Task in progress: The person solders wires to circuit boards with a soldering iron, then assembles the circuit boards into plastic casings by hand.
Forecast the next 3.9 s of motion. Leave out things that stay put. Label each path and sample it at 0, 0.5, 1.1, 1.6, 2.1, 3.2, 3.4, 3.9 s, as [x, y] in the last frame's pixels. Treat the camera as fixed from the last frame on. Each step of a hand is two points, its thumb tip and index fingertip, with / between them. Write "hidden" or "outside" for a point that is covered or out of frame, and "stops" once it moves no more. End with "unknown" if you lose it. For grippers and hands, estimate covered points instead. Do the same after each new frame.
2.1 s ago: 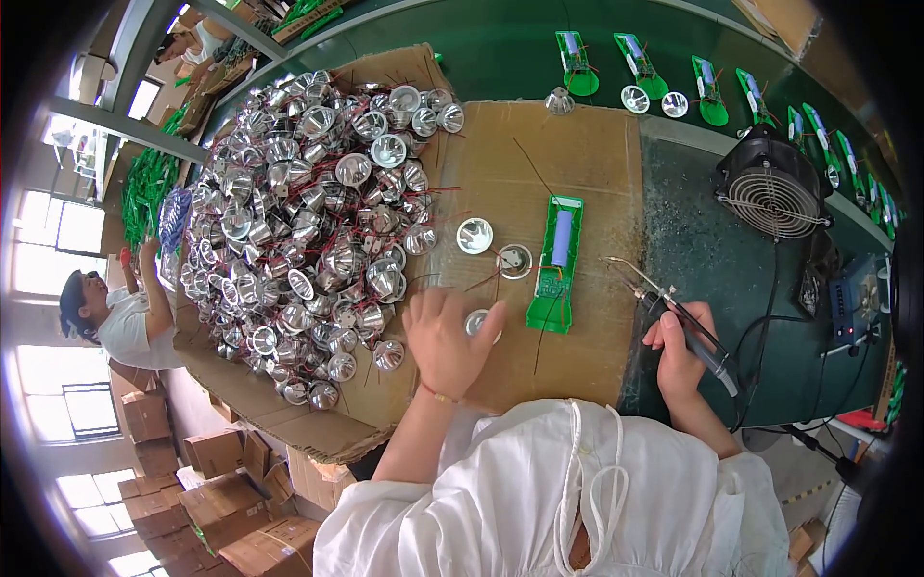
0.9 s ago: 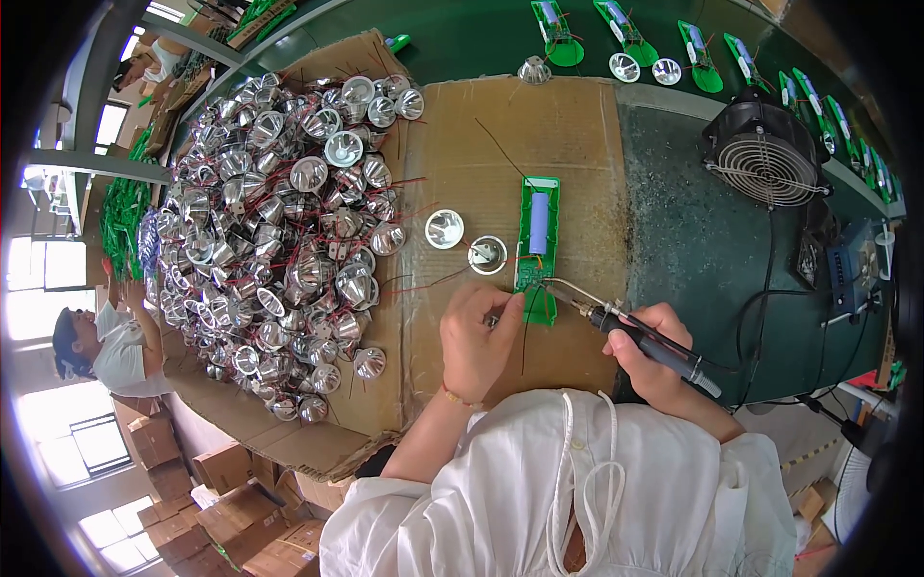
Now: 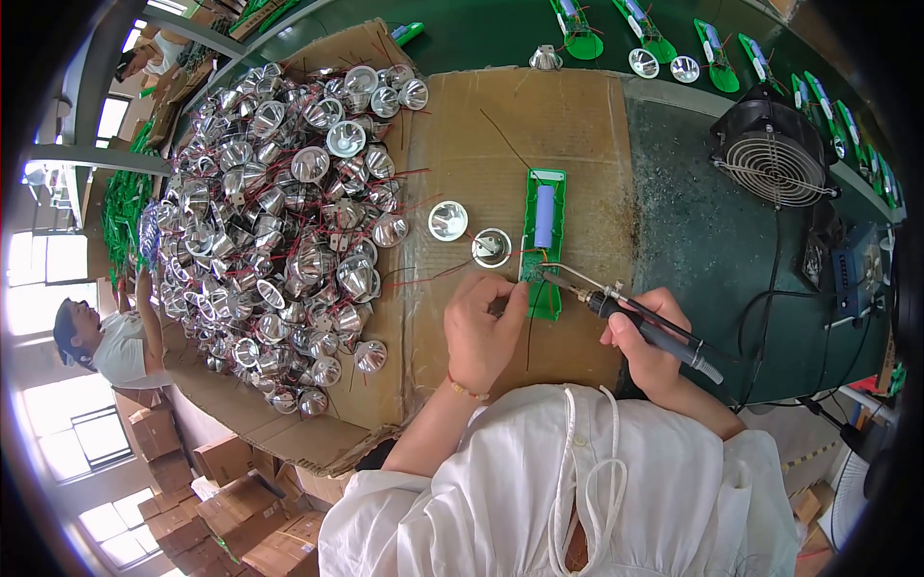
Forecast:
soldering iron: [650, 329] [658, 325] [691, 314] [691, 308] [670, 310] [698, 297] [698, 290] [706, 314]
green casing with circuit board: [541, 244] [541, 244] [551, 174] [579, 19] stops
green casing with circuit board: [406, 35] [406, 35] [406, 35] [406, 35] [421, 35] [554, 239] [558, 249] [558, 249]
silver reflector with wires: [497, 307] [495, 303] [536, 284] [531, 40] stops
left hand: [521, 284]/[513, 290] [518, 281]/[510, 289] [523, 213]/[516, 229] [456, 182]/[446, 144] [427, 51]/[418, 44] [555, 254]/[537, 189] [434, 239]/[407, 207] [498, 253]/[489, 250]
right hand: [615, 313]/[626, 309] [629, 312]/[640, 306] [659, 289]/[667, 290] [659, 282]/[665, 283] [644, 290]/[653, 288] [666, 265]/[671, 267] [673, 263]/[676, 264] [682, 282]/[685, 280]

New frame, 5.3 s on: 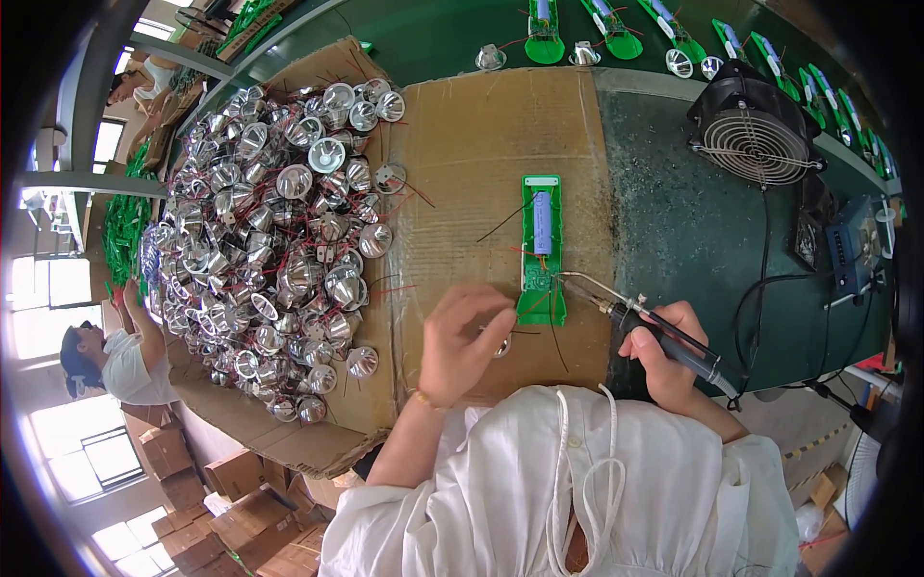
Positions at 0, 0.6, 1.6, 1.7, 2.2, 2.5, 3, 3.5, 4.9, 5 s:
soldering iron: [667, 342] [660, 342] [664, 337] [664, 336] [672, 337] [658, 334] [659, 332] [701, 306] [696, 263] [700, 266]
silver reflector with wires: [498, 343] [501, 313] [503, 309] [502, 309] [489, 334] [514, 346] [514, 344] [493, 63] stops
left hand: [510, 316]/[506, 306] [531, 301]/[526, 295] [527, 296]/[521, 298] [527, 297]/[520, 299] [522, 321]/[514, 311] [526, 302]/[518, 302] [523, 302]/[517, 303] [511, 288]/[506, 291] [474, 48]/[464, 49] [490, 64]/[468, 50]
right hand: [636, 330]/[646, 320] [627, 329]/[640, 323] [637, 322]/[646, 314] [637, 322]/[645, 314] [642, 322]/[649, 314] [626, 320]/[635, 312] [628, 319]/[637, 311] [670, 280]/[673, 273] [693, 255]/[688, 260] [693, 252]/[688, 259]

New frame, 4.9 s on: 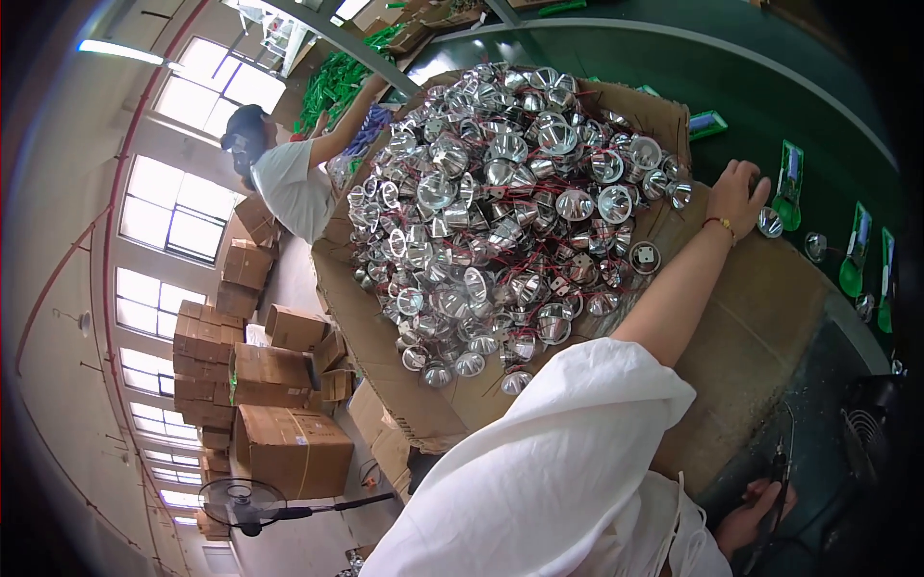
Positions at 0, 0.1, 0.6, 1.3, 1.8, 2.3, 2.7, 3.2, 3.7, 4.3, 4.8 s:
soldering iron: [777, 488] [777, 492] [778, 494] [779, 487] [777, 489] [781, 489] [781, 485] [777, 488] [760, 510] [751, 518] [763, 501]
green casing with circuit board: [705, 125] [705, 125] [705, 125] [705, 125] [705, 125] [705, 125] [705, 125] [705, 125] [705, 125] [743, 155] [711, 375]
left hand: [764, 183]/[755, 175] [768, 209]/[759, 181] [737, 273]/[733, 232] [734, 276]/[733, 240] [732, 279]/[732, 243] [735, 279]/[735, 243] [735, 279]/[734, 243] [735, 280]/[734, 244] [687, 212]/[681, 175] [729, 172]/[719, 142] [659, 324]/[668, 293]
right hand: [780, 482]/[774, 481] [782, 480]/[775, 480] [785, 467]/[782, 461] [782, 466]/[782, 461] [779, 464]/[778, 461] [782, 465]/[785, 460] [783, 464]/[785, 457] [781, 467]/[784, 459] [767, 475]/[772, 467] [758, 481]/[766, 475] [769, 475]/[773, 468]

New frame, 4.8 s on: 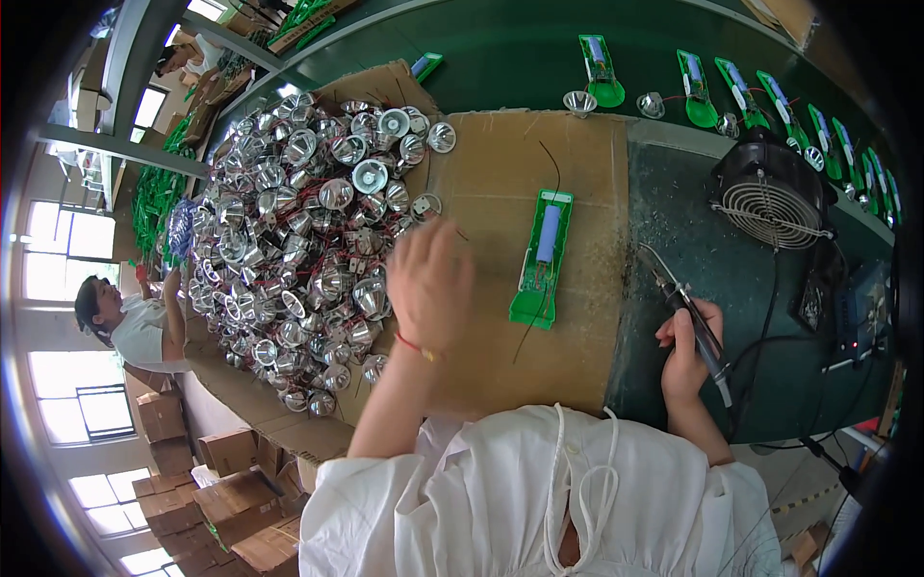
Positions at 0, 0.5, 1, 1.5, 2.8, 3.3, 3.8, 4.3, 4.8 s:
soldering iron: [699, 335] [697, 360] [632, 367] [630, 358] [634, 360] [641, 369] stops
silver reflector with wires: [426, 208] [502, 293] [495, 313] [498, 310] [499, 308] [496, 306] [498, 309] [510, 314] [510, 311]
left hand: [465, 251]/[454, 219] [487, 262]/[487, 264] [521, 301]/[516, 302] [524, 295]/[520, 301] [527, 294]/[520, 299] [525, 292]/[519, 297] [526, 299]/[519, 300] [535, 303]/[527, 301] [536, 302]/[531, 302]
right hand: [682, 309]/[685, 302] [673, 329]/[677, 320] [597, 351]/[611, 342] [595, 338]/[609, 333] [600, 343]/[612, 332] [612, 354]/[625, 340] [616, 357]/[627, 343] [611, 349]/[623, 341] [619, 350]/[629, 343]

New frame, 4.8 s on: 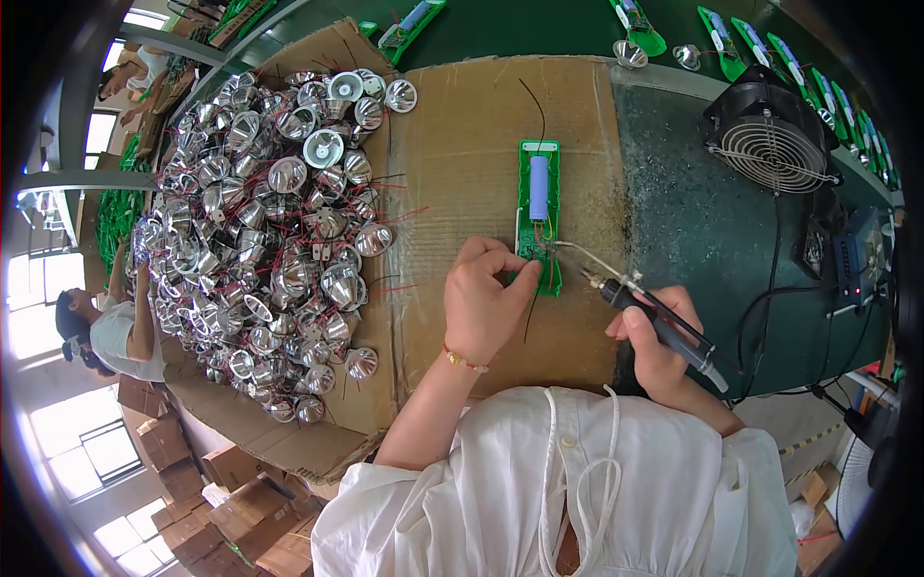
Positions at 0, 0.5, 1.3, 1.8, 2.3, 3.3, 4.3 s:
soldering iron: [663, 327] [677, 323] [692, 313] [687, 303] [699, 285] [701, 294] [655, 308]
green casing with circuit board: [410, 29] [410, 29] [410, 29] [448, 26] [547, 191] [542, 203] [542, 203]
silver reflector with wires: [505, 277] [506, 276] [529, 43] stops
silver reflector with wires: hidden hidden hidden hidden hidden [483, 280] [501, 269]
left hand: [531, 263]/[525, 263] [526, 269]/[519, 264] [470, 21]/[453, 0] [452, 54]/[421, 36] [567, 242]/[528, 232] [468, 242]/[462, 245] [524, 251]/[516, 256]
right hand: [630, 309]/[640, 300] [649, 303]/[656, 292] [653, 289]/[663, 283] [657, 282]/[665, 279] [672, 259]/[670, 258] [671, 266]/[671, 262] [616, 290]/[628, 281]

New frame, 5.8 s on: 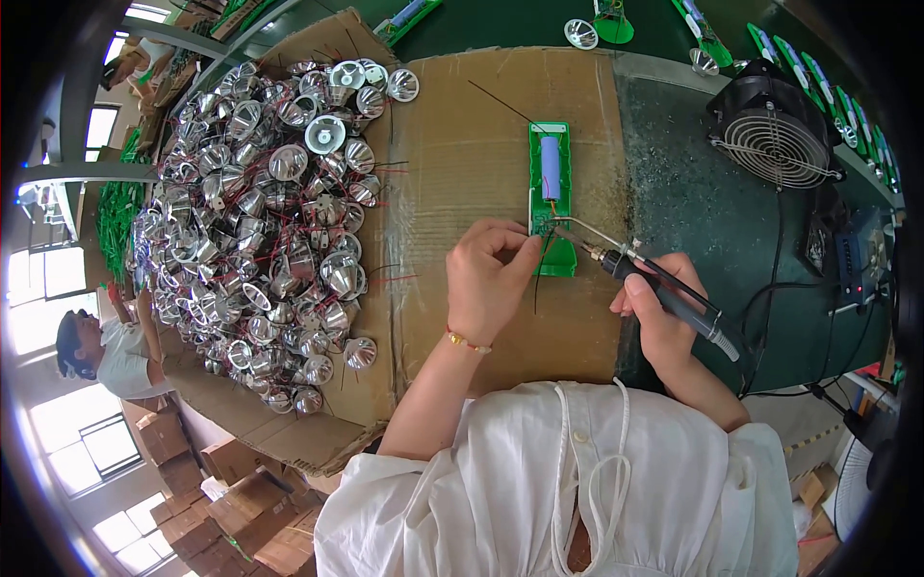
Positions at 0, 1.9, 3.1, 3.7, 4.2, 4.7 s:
soldering iron: [671, 299] [724, 276] [714, 286] [664, 319] [657, 317] [677, 324]
green casing with circuit board: [407, 19] [455, 8] [549, 219] stops
silver reflector with wires: [504, 257] [521, 41] stops
silver reflector with wires: hidden hidden [344, 249] [498, 276] [499, 270] [498, 268]
left hand: [532, 239]/[526, 240] [448, 35]/[436, 6] [386, 254]/[385, 258] [524, 257]/[517, 263] stops
right hand: [630, 279]/[639, 270] [695, 251]/[693, 256] [682, 257]/[684, 249] [621, 301]/[633, 290] [619, 293]/[630, 288] [646, 299]/[654, 289]

